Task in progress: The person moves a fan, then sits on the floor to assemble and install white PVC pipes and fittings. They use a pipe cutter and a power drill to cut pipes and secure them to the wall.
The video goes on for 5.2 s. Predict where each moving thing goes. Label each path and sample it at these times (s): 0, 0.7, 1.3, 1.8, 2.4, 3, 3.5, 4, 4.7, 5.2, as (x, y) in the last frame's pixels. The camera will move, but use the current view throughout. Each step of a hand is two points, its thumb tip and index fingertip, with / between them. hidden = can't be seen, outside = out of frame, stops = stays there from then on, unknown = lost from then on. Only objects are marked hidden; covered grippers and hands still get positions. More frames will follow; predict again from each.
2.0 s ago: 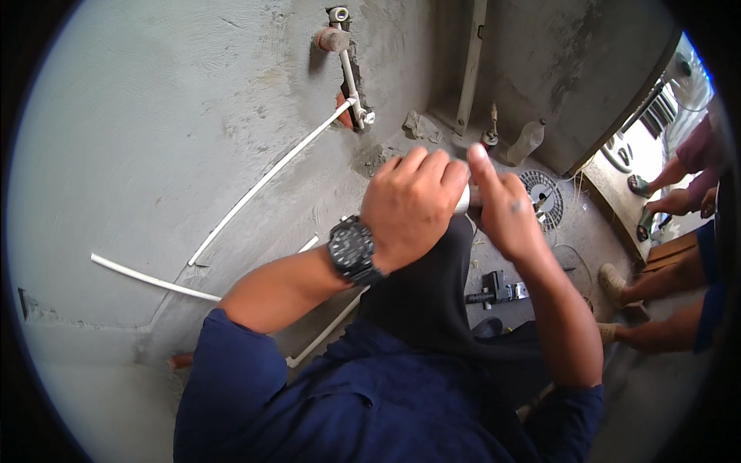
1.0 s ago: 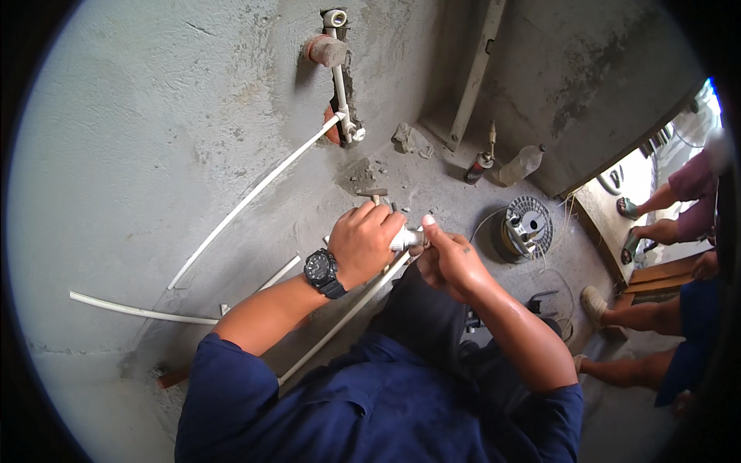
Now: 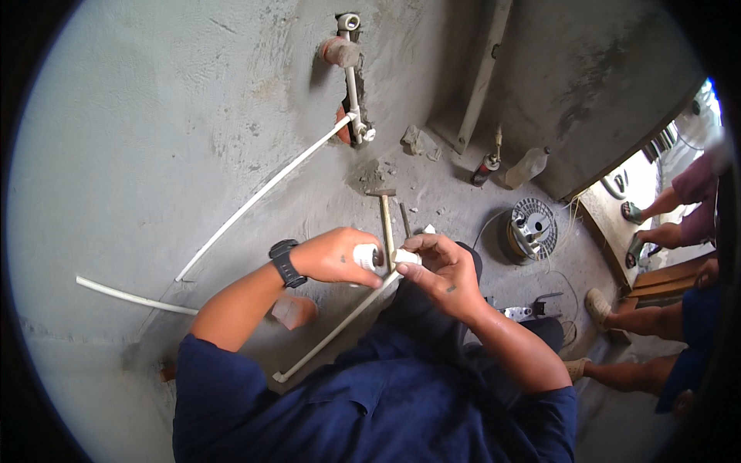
white pipe elbow fitting: (366, 257) outside hidden hidden hidden hidden hidden hidden hidden hidden
threaded pipe plug with white tape: (406, 258) (373, 35) (364, 26) stops
left hand: (379, 284)/(376, 264) outside outside outside outside outside outside outside stops
right hand: (401, 267)/(405, 246) (373, 39)/(380, 31) (361, 30)/(366, 21) (362, 30)/(363, 21) (369, 30)/(361, 26) (365, 21)/(375, 22) (363, 22)/(372, 32) (365, 29)/(362, 20) (366, 17)/(375, 36) (364, 32)/(375, 25)

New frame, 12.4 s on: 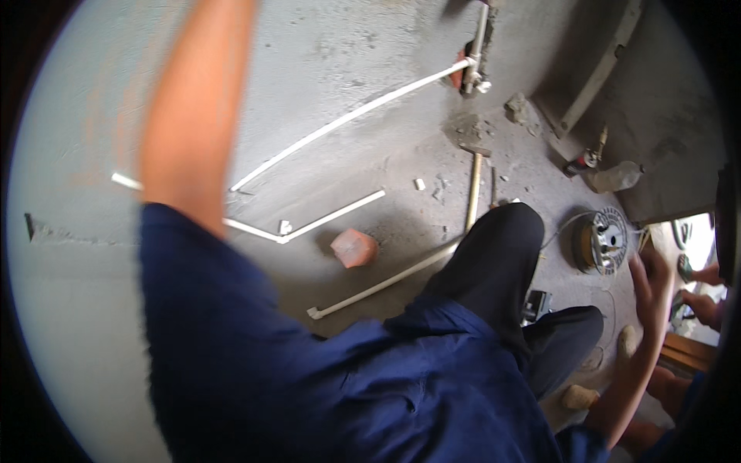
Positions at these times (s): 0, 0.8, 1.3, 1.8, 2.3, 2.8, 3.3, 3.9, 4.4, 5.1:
white pipe elbow fitting: hidden (402, 255) (402, 273) (416, 249) (428, 227) (439, 207) stops
white pipe tee fitting: hidden hidden hidden hidden hidden hidden (660, 391) (508, 169) (273, 409) (153, 326)
right hand: (635, 258)/(637, 264) (589, 296)/(586, 301) (586, 293)/(577, 302) (626, 330)/(623, 331) unknown

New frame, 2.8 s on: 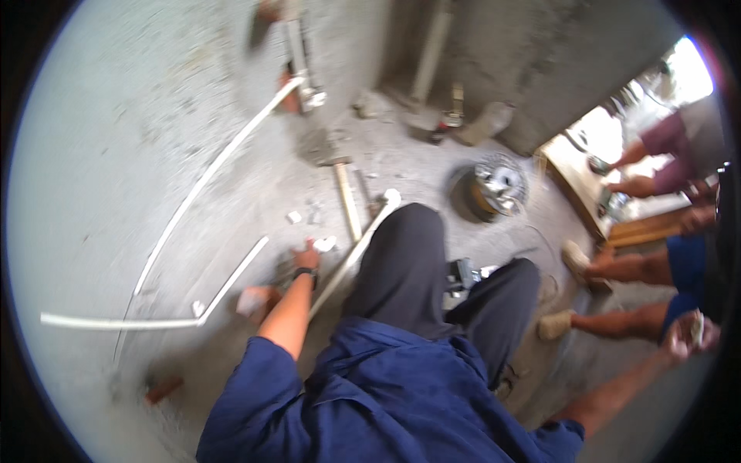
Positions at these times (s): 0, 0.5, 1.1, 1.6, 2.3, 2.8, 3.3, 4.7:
white pipe tee fitting: (697, 331) (629, 288) (349, 172) outside (134, 451) (143, 437) (208, 340) (159, 294)
yellow pipe cutter: (490, 330) (490, 330) (490, 330) (490, 330) (490, 330) (490, 330) (490, 330) (216, 323)
left hand: (315, 239)/(294, 244) (359, 254)/(362, 246) (349, 177)/(344, 177) outside (154, 461)/(145, 441) (143, 424)/(148, 429) (215, 338)/(212, 336) (162, 291)/(151, 292)
right hand: (694, 327)/(688, 307) (616, 234)/(593, 222) (476, 174)/(479, 162) (513, 333)/(521, 339) (467, 439)/(485, 426) (394, 422)/(407, 418) (482, 345)/(486, 346) (230, 310)/(234, 307)

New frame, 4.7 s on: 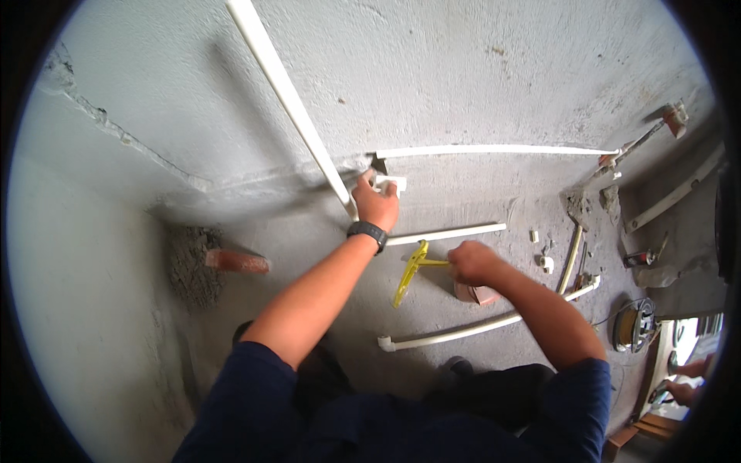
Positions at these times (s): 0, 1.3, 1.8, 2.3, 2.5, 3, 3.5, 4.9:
white pipe tee fitting: (390, 184) (353, 196) (375, 169) (378, 170) (377, 170) (355, 164) (332, 219) (486, 290)
L-shaped white pipe: (361, 229) (442, 206) (475, 237) stops
pipe fusion welding tool: (581, 374) (581, 374) (581, 374) (581, 374) (581, 374) (581, 374) (581, 374) (643, 291)
left hand: (391, 184)/(369, 172) (354, 190)/(352, 189) (365, 159)/(371, 163) (365, 161)/(372, 163) (365, 161)/(372, 162) (342, 157)/(353, 156) (342, 211)/(340, 213) (501, 291)/(504, 289)
right hand: (457, 268)/(459, 268) (468, 120)/(479, 132) (496, 187)/(504, 195) (488, 200)/(498, 203) (480, 212)/(494, 225) (511, 234)/(518, 229) (593, 372)/(585, 378) (619, 316)/(623, 324)

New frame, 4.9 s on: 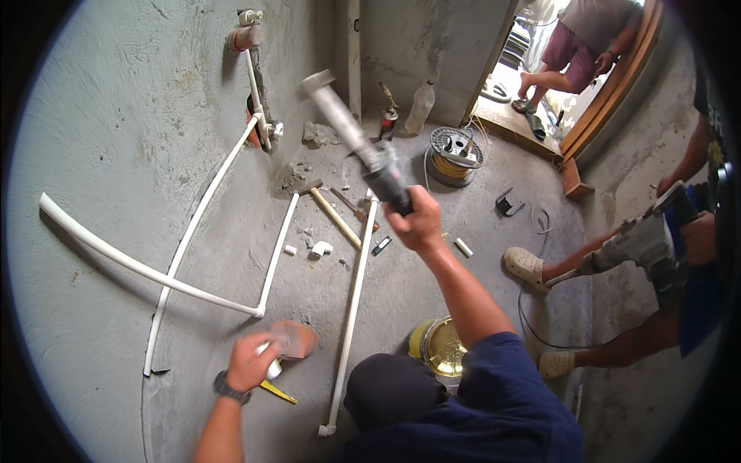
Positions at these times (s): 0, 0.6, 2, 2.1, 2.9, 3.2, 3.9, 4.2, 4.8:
white pipe tee fitting: (270, 362) (348, 277) (300, 311) (296, 316) (326, 336) (315, 348) (300, 335) (295, 324) (305, 311)
pipe fusion welding tool: (377, 164) (315, 230) (256, 254) (252, 251) (255, 318) (250, 345) (241, 317) (236, 302) (252, 280)
extension cable reel: (453, 156) (453, 156) (439, 207) (435, 222) (430, 222) (430, 222) (433, 220) (427, 220) (424, 213)
left hand: (278, 348)/(281, 342) (349, 250)/(341, 244) (296, 285)/(289, 277) (290, 287)/(285, 280) (312, 313)/(299, 306) (288, 323)/(288, 326) (265, 307)/(277, 309) (259, 298)/(271, 298) (276, 280)/(284, 278)
right hand: (388, 208)/(404, 203) (351, 258)/(349, 240) (474, 193)/(467, 199) (464, 200)/(460, 207) (467, 275)/(477, 268) (472, 265)/(487, 262) (467, 227)/(463, 223) (461, 227)/(459, 225) (490, 205)/(485, 211)

